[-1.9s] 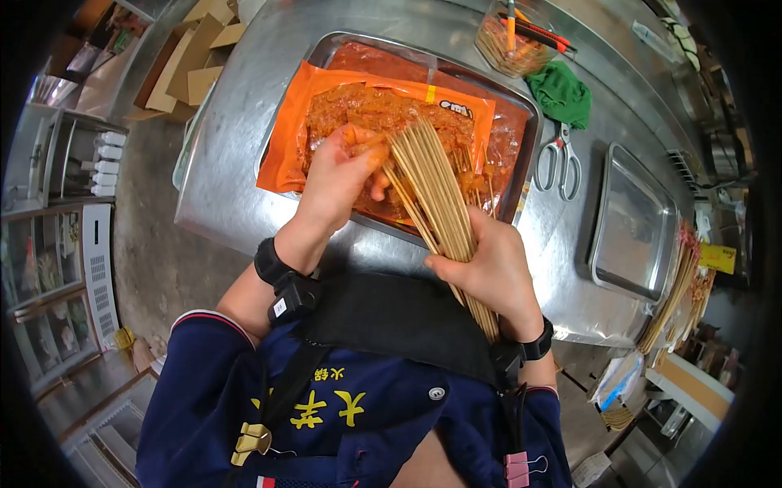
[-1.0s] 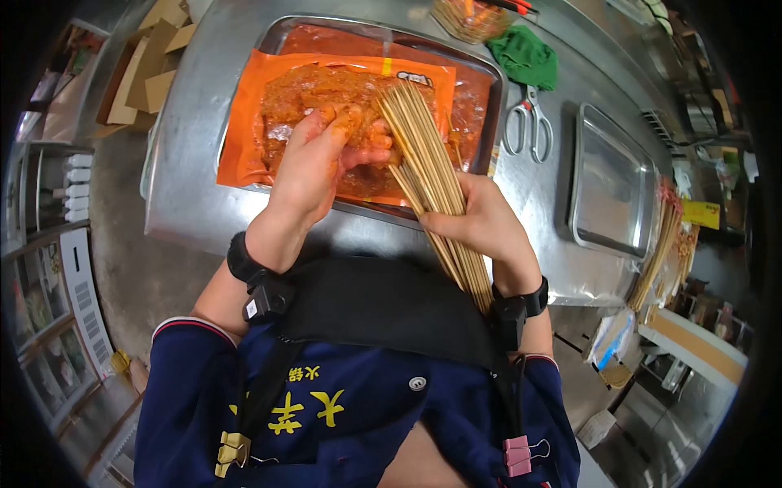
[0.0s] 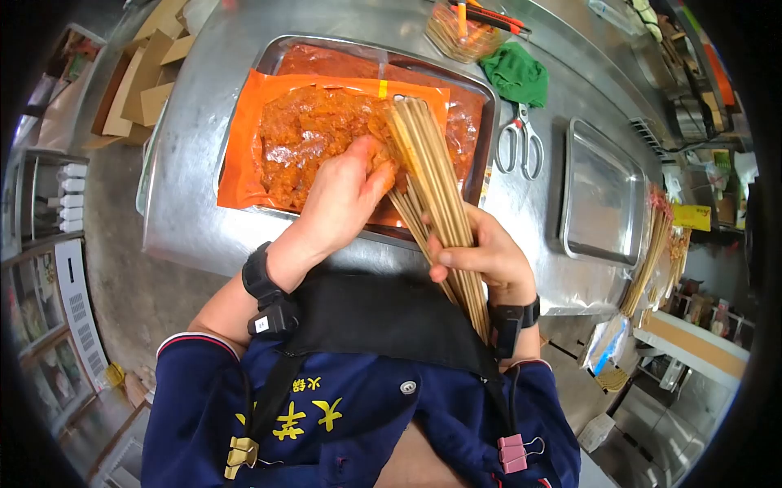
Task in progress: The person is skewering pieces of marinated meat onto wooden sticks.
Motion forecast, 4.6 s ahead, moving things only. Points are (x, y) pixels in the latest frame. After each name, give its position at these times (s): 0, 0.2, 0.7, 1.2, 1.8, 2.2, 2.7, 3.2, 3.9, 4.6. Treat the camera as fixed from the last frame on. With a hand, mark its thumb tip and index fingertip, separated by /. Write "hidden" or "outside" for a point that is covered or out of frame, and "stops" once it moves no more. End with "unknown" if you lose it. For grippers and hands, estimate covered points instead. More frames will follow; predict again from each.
bundle of wooden skewers: (446, 210) (446, 209) (425, 211) (424, 215) (424, 216) (421, 216) (423, 217) (425, 210) (431, 213) (431, 211)
marinated meat piece: (386, 163) (392, 173) (377, 183) hidden hidden hidden hidden hidden hidden hidden
marinated meat piece: hidden hidden (335, 144) (334, 150) (329, 147) (335, 143) (358, 162) (374, 182) (384, 189) (376, 191)
left hand: (385, 168)/(371, 155) (366, 131)/(375, 131) (329, 138)/(347, 130) (335, 143)/(345, 133) (322, 138)/(344, 132) (311, 131)/(342, 119) (340, 163)/(358, 151) (373, 171)/(382, 172) (379, 167)/(383, 178) (331, 148)/(335, 152)
right hand: (437, 250)/(428, 217) (443, 234)/(432, 217) (418, 239)/(413, 229) (408, 244)/(410, 232) (410, 239)/(408, 233) (409, 241)/(407, 235) (412, 242)/(410, 233) (415, 244)/(411, 232) (423, 242)/(415, 225) (422, 237)/(423, 230)

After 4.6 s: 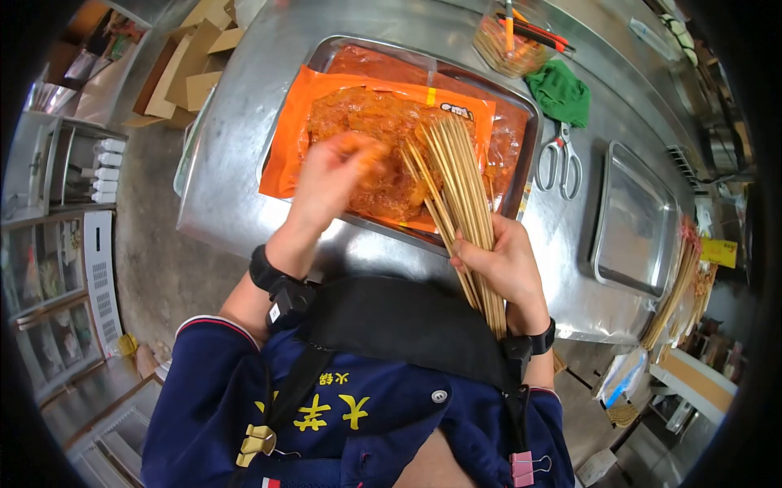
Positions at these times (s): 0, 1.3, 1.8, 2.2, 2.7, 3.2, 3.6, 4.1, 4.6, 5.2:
marinated meat piece: hidden (346, 143) (371, 135) (388, 142) (415, 185) (421, 188) (415, 193) (417, 193) hidden hidden
left hand: (379, 148)/(382, 152) (342, 134)/(349, 140) (369, 129)/(389, 123) (382, 139)/(398, 135) (415, 173)/(420, 176) (409, 150)/(413, 144) (413, 162)/(416, 171) (412, 157)/(421, 167) (410, 164)/(409, 173) (332, 179)/(332, 164)
right hand: (459, 245)/(460, 238) (452, 250)/(456, 244) (451, 251)/(453, 246) (452, 250)/(454, 246) (457, 246)/(458, 236) (453, 245)/(447, 236) (449, 250)/(439, 234) (455, 244)/(450, 236) stops

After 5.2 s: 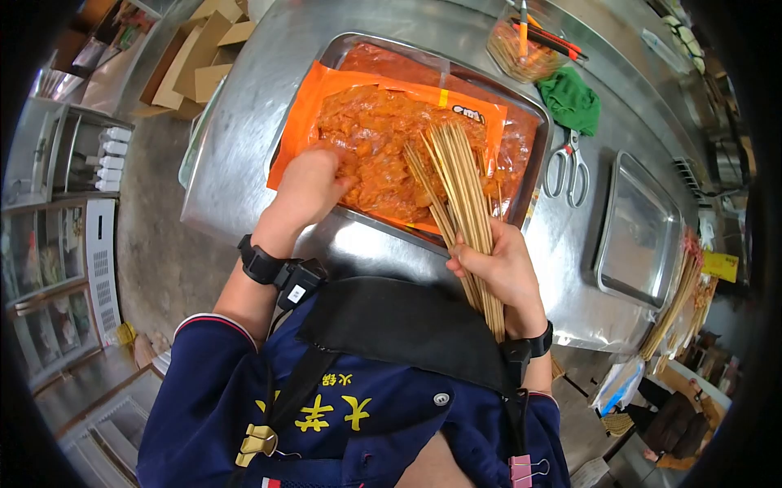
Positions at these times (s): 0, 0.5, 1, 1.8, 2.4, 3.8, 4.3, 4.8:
marinated meat piece: (346, 171) (375, 145) (393, 140) (418, 173) (428, 197) hidden hidden hidden
left hand: (341, 177)/(342, 162) (369, 138)/(383, 130) (388, 146)/(396, 122) (398, 166)/(416, 165) (433, 175)/(438, 178) (423, 180)/(428, 189) (421, 168)/(419, 175) (419, 187)/(421, 182)

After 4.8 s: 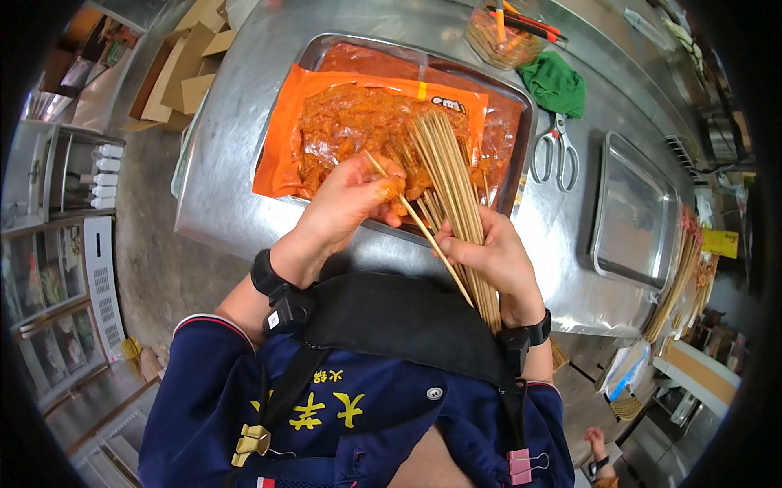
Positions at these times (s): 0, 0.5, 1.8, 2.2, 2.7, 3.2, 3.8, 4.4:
marinated meat piece: hidden hidden hidden (335, 140) (349, 148) (366, 159) (401, 185) (414, 187)
left hand: (398, 180)/(400, 175) (398, 180)/(401, 180) (324, 151)/(318, 142) (332, 149)/(330, 135) (346, 129)/(360, 140) (362, 146)/(375, 145) (398, 175)/(406, 181) (403, 158)/(403, 156)

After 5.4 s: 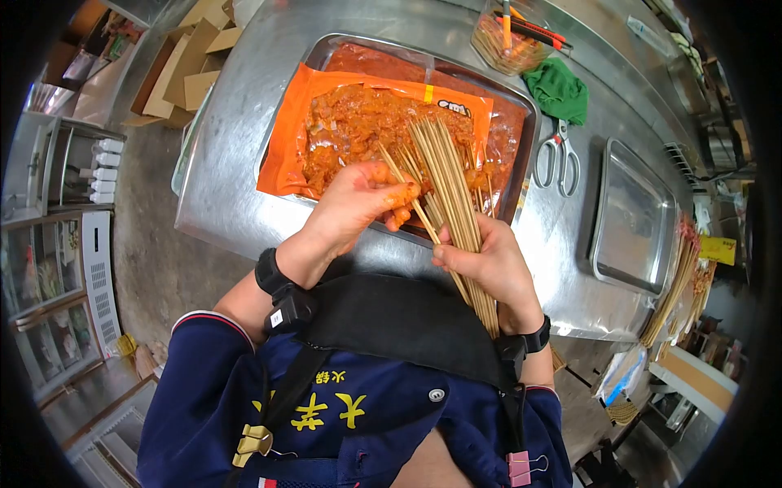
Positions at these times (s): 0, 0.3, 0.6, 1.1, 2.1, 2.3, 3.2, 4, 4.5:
marinated meat piece: hidden hidden hidden hidden (353, 140) (373, 144) (403, 187) hidden hidden
left hand: (414, 188)/(419, 186) (407, 185)/(414, 182) (407, 186)/(410, 183) (325, 168)/(331, 151) (353, 131)/(370, 134) (360, 139)/(375, 137) (409, 175)/(416, 177) (396, 176)/(400, 182) (369, 140)/(390, 145)

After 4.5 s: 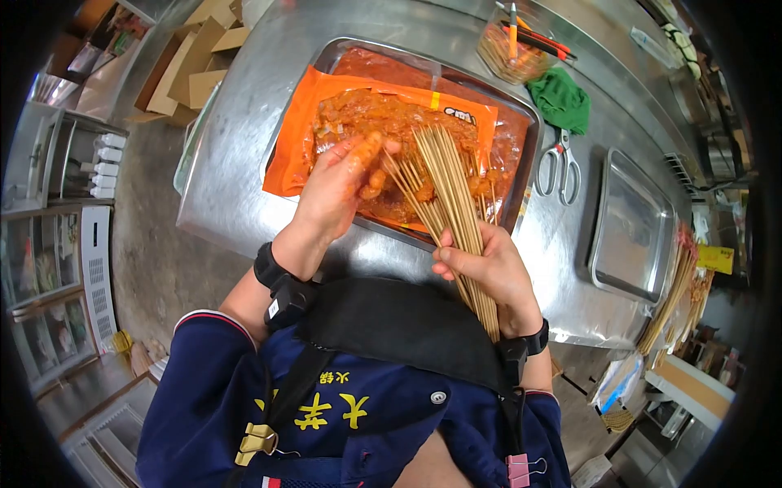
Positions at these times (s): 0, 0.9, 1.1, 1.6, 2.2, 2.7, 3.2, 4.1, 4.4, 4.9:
marinated meat piece: hidden hidden hidden hidden (363, 159) (365, 162) (409, 192) (413, 201) hidden hidden
left hand: (378, 144)/(398, 150) (378, 162)/(393, 167) (348, 117)/(357, 107) (342, 140)/(336, 134) (366, 153)/(381, 148) (356, 146)/(372, 140) (386, 178)/(399, 180) (400, 171)/(408, 165) (404, 177)/(410, 180) (406, 176)/(403, 182)

